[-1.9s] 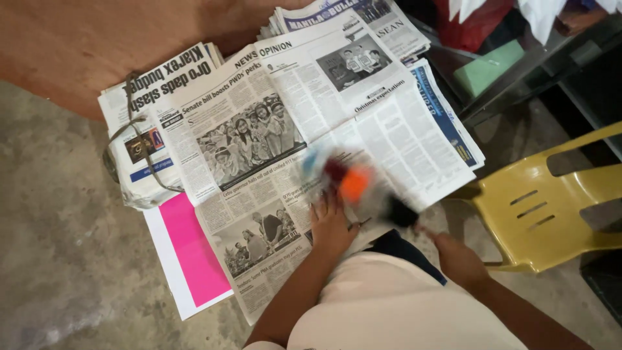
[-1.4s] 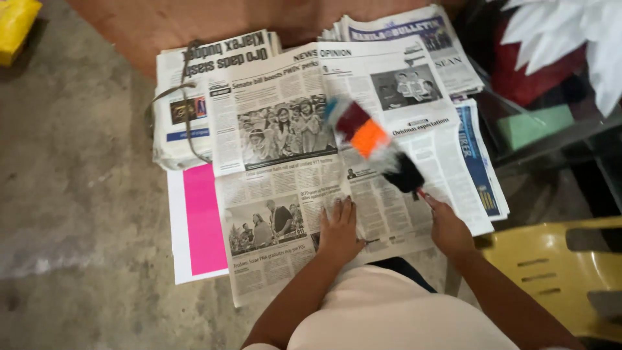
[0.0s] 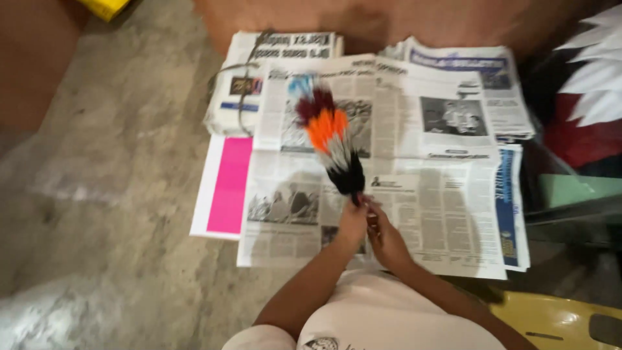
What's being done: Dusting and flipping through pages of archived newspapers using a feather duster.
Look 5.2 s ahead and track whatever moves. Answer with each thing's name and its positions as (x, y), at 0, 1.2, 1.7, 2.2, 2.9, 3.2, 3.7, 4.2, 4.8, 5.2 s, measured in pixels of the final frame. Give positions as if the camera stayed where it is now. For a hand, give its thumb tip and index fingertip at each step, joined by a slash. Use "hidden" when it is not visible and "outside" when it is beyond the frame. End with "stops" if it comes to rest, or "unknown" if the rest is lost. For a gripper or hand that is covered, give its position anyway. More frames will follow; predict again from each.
multicolored feather duster: (335, 151) (217, 199) stops
open broadsheet newspaper: (372, 163) (354, 170) (375, 160) (380, 161) (372, 172) (362, 172) (371, 162) (386, 157) (347, 190) (337, 181)
left hand: (368, 201)/(372, 196) (245, 240)/(237, 230) (250, 230)/(245, 220) (280, 196)/(275, 181) (420, 184)/(416, 155) (423, 136)/(415, 107) (375, 181)/(364, 151) (386, 170)/(369, 144) (325, 136)/(309, 131) (255, 154)/(251, 152)
right hand: (369, 229)/(369, 204) (493, 174)/(501, 167) (507, 178)/(519, 163) (519, 173)/(525, 176) (511, 145)/(514, 132) (509, 101)/(510, 114) (495, 166)/(494, 167) (473, 145)/(488, 154) (341, 139)/(325, 140) (361, 138)/(344, 124)

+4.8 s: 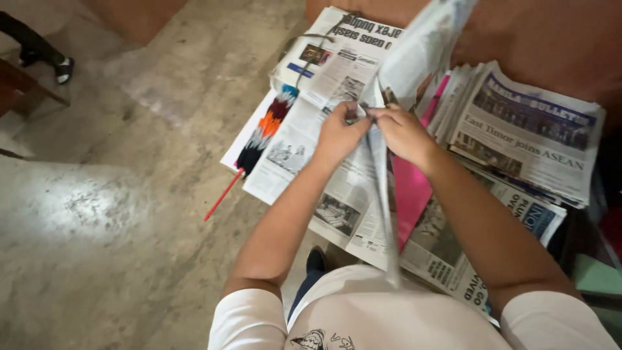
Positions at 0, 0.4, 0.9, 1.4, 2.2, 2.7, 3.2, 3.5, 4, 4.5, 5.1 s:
multicolored feather duster: (259, 140) (259, 140) (259, 140) (259, 140) (359, 210) (337, 198) (348, 137) (371, 117) (306, 89) (383, 124) (411, 276)
open broadsheet newspaper: (364, 156) (379, 153) (397, 154) (397, 154) (397, 160) (401, 160) (396, 159) (397, 162) (396, 161) (403, 171) (403, 171)
left hand: (371, 113)/(359, 106) (305, 111)/(302, 108) (291, 116)/(284, 115) (255, 141)/(236, 131) (307, 253)/(308, 241) (290, 252)/(290, 242) (300, 193)/(305, 177) (325, 154)/(320, 146) (286, 140)/(283, 137) (361, 197)/(368, 191) (373, 258)/(377, 236)
right hand: (383, 119)/(369, 117) (402, 124)/(392, 106) (507, 174)/(513, 154) (494, 183)/(501, 157) (498, 180)/(500, 150) (522, 189)/(521, 154) (506, 189)/(510, 158) (484, 203)/(493, 167) (498, 210)/(510, 175) (438, 219)/(430, 203) outside

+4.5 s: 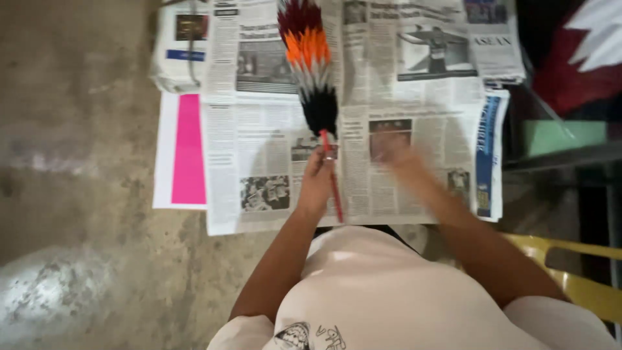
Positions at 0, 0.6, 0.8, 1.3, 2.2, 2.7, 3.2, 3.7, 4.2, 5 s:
multicolored feather duster: (313, 76) (402, 201) (476, 193) (508, 171) (481, 38) (286, 129) (197, 173) (204, 167) stops
open broadsheet newspaper: (342, 107) (342, 107) (342, 107) (342, 107) (342, 107) (342, 107) (349, 104) (354, 110) (352, 130) (339, 133)
left hand: (328, 162)/(332, 152) (364, 207)/(357, 185) (361, 206)/(360, 175) (357, 208)/(358, 177) (370, 207)/(371, 175) (337, 172)/(333, 160) (196, 224)/(194, 220) (210, 168)/(199, 160) (391, 99)/(381, 91) (363, 96)/(353, 94)
right hand: (410, 147)/(395, 135) (438, 260)/(440, 256) (453, 282)/(457, 262) (462, 250)/(472, 236) (487, 117)/(486, 100) (373, 185)/(369, 159) (485, 96)/(489, 98) (521, 83)/(522, 90) (405, 107)/(408, 95) (371, 120)/(375, 102)

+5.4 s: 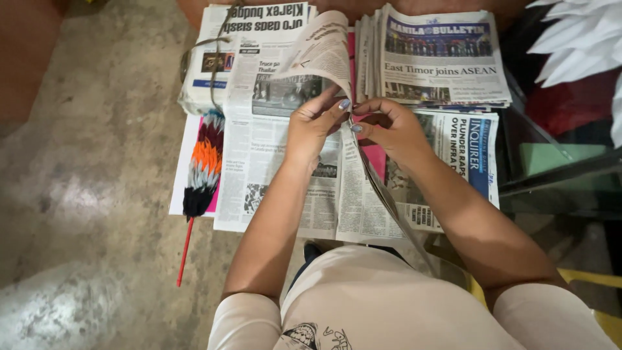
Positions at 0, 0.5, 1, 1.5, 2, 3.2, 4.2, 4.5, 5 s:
open broadsheet newspaper: (335, 146) (346, 144) (354, 138) (344, 135) (341, 137) (343, 140) (344, 124) (341, 130) (345, 133)
left hand: (348, 104)/(337, 91) (398, 112)/(385, 85) (417, 91)/(408, 58) (381, 85)/(373, 80) (368, 92)/(365, 88) (316, 95)/(319, 96) (230, 110)/(226, 118) (222, 108)/(221, 110) (223, 104)/(225, 100)
right hand: (351, 126)/(357, 110) (392, 136)/(400, 116) (392, 141)/(398, 122) (366, 135)/(382, 96) (356, 136)/(374, 97) (387, 106)/(387, 110) (475, 87)/(478, 89) (493, 100)/(495, 97) (506, 112)/(507, 113)

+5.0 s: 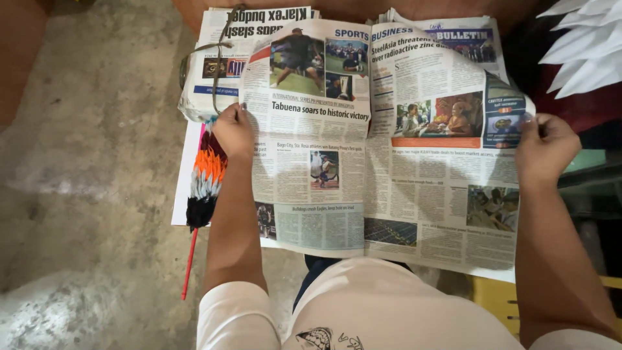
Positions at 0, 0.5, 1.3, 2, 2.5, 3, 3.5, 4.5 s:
left hand: (240, 112)/(242, 108) (250, 113)/(250, 114) (281, 109)/(281, 104) (309, 109)/(308, 108) (242, 122)/(245, 122) (370, 186)/(371, 163) (357, 220)/(361, 197) (367, 155)/(368, 127)
right hand: (532, 120)/(532, 122) (531, 124)/(528, 125) (516, 121)/(522, 103) (468, 152)/(451, 131) (478, 138)/(474, 98) (380, 121)/(377, 83) (459, 101)/(446, 68) (415, 115)/(398, 78)

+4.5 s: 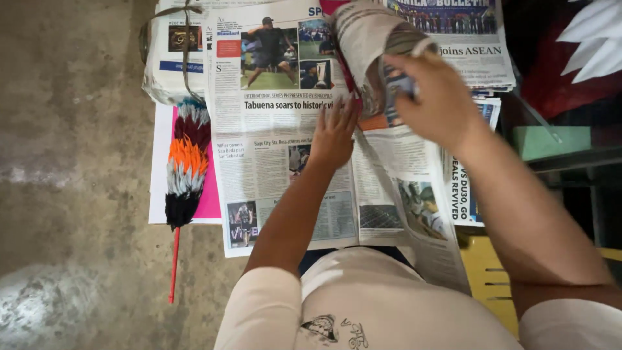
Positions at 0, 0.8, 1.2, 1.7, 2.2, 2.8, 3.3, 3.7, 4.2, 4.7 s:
multicolored feather duster: (185, 180) (185, 180) (185, 180) (185, 180) (185, 180) (185, 180) (185, 180) (185, 180) (185, 180) (296, 192)
open broadsheet newspaper: (355, 131) (353, 121) (374, 128) (360, 109) (355, 98) (360, 99) (348, 107) (343, 112) (334, 125) (338, 118)
left hand: (352, 138)/(353, 109) (329, 28)/outside outside outside outside outside (343, 165)/(345, 133) (340, 225)/(338, 190) (184, 235)/(145, 245) (257, 261)/(254, 255)
right hand: (404, 101)/(387, 57) (499, 150)/(478, 109) (552, 159)/(548, 138) (364, 120)/(364, 99) (343, 99)/(340, 96) (353, 98)/(360, 84) (461, 113)/(467, 116) (473, 79)/(473, 79) (438, 70)/(438, 72) (448, 63)/(445, 59)

